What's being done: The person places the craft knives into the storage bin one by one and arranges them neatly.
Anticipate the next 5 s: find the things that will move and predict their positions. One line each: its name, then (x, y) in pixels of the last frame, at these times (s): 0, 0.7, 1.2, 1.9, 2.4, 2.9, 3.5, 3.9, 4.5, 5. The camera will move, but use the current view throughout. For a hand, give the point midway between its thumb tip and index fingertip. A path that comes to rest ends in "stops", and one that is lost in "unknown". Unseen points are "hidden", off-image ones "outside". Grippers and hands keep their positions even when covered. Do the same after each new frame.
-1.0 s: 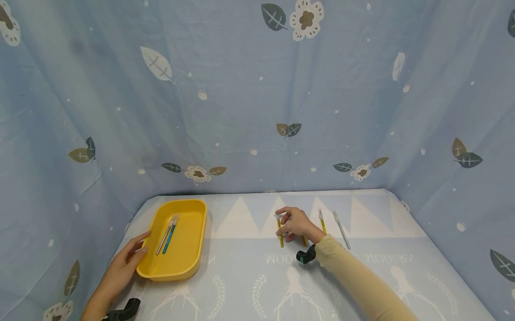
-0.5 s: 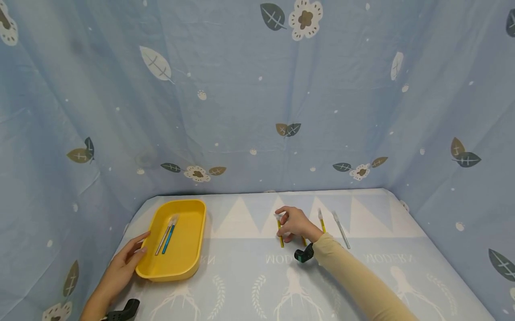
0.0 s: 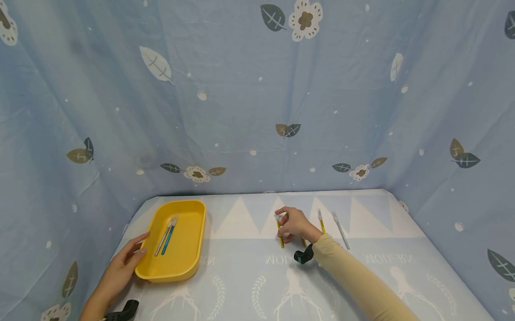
gold craft knife with clear cap: (280, 232) (281, 230) (282, 229) (279, 228) (270, 220) (263, 217) (251, 216) (235, 217) (207, 219) (188, 221)
right hand: (274, 225) (273, 224) (275, 223) (273, 218) (267, 214) (259, 210) (247, 209) (231, 209) (203, 211) (184, 214)

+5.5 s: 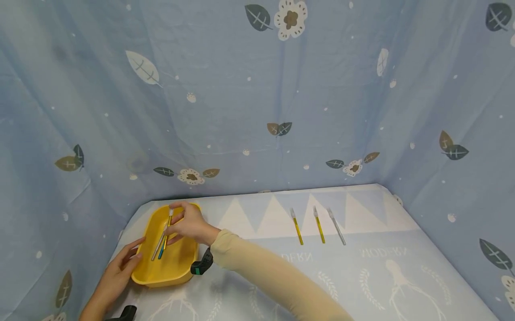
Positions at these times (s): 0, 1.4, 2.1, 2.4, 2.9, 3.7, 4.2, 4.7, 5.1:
gold craft knife with clear cap: (168, 229) (164, 243) stops
right hand: (162, 222) (160, 234) (163, 233) (165, 232) (162, 230) (164, 222) (170, 217) (187, 208) (193, 205)

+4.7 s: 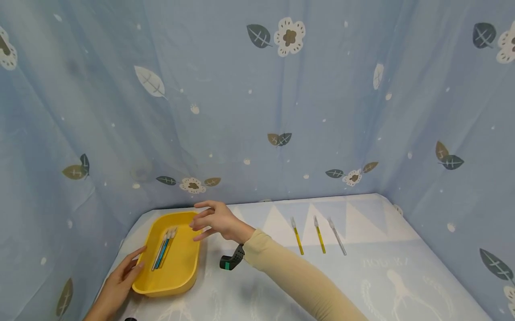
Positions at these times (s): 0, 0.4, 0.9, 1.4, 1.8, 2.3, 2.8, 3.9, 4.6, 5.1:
right hand: (189, 215) (195, 211) (213, 210) (234, 210) (255, 210) (276, 211) (290, 215) (295, 226) (292, 232) (292, 235)

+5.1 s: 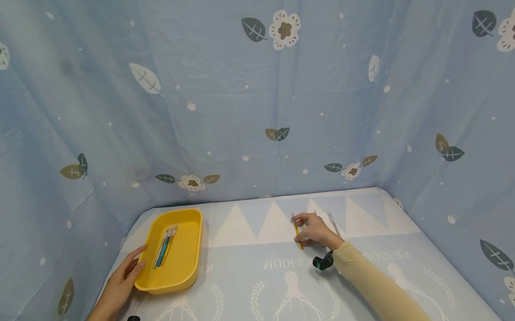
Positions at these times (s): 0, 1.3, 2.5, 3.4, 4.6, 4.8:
gold craft knife with clear cap: (298, 232) (298, 233) (297, 231) (283, 226) (241, 229) (229, 229)
right hand: (291, 231) (293, 230) (294, 225) (280, 224) (242, 224) (231, 224)

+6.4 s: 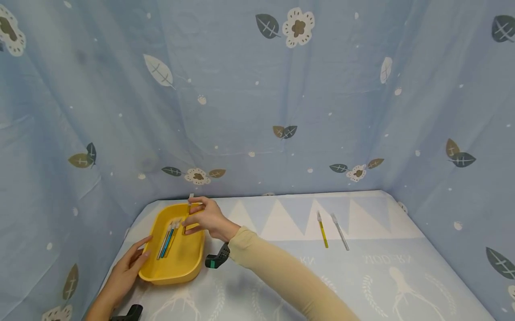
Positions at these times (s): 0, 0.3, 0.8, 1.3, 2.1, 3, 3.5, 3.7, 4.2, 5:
gold craft knife with clear cap: (188, 215) (182, 220) (173, 226) (166, 232) (162, 240) (162, 243) stops
right hand: (181, 213) (175, 218) (168, 223) (159, 229) (155, 237) (157, 234) (160, 227) (161, 224) (166, 215) (173, 211)

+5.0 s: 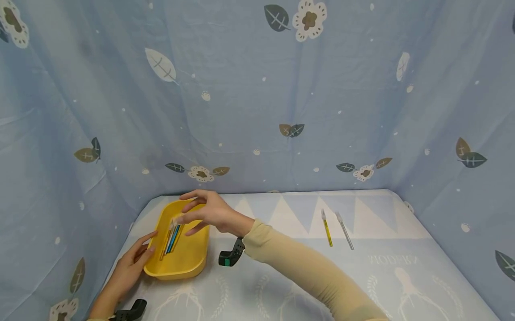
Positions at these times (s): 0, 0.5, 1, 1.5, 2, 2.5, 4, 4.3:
right hand: (176, 210) (198, 207) (225, 205) (253, 207) (284, 209) (306, 211) (322, 223) (320, 225)

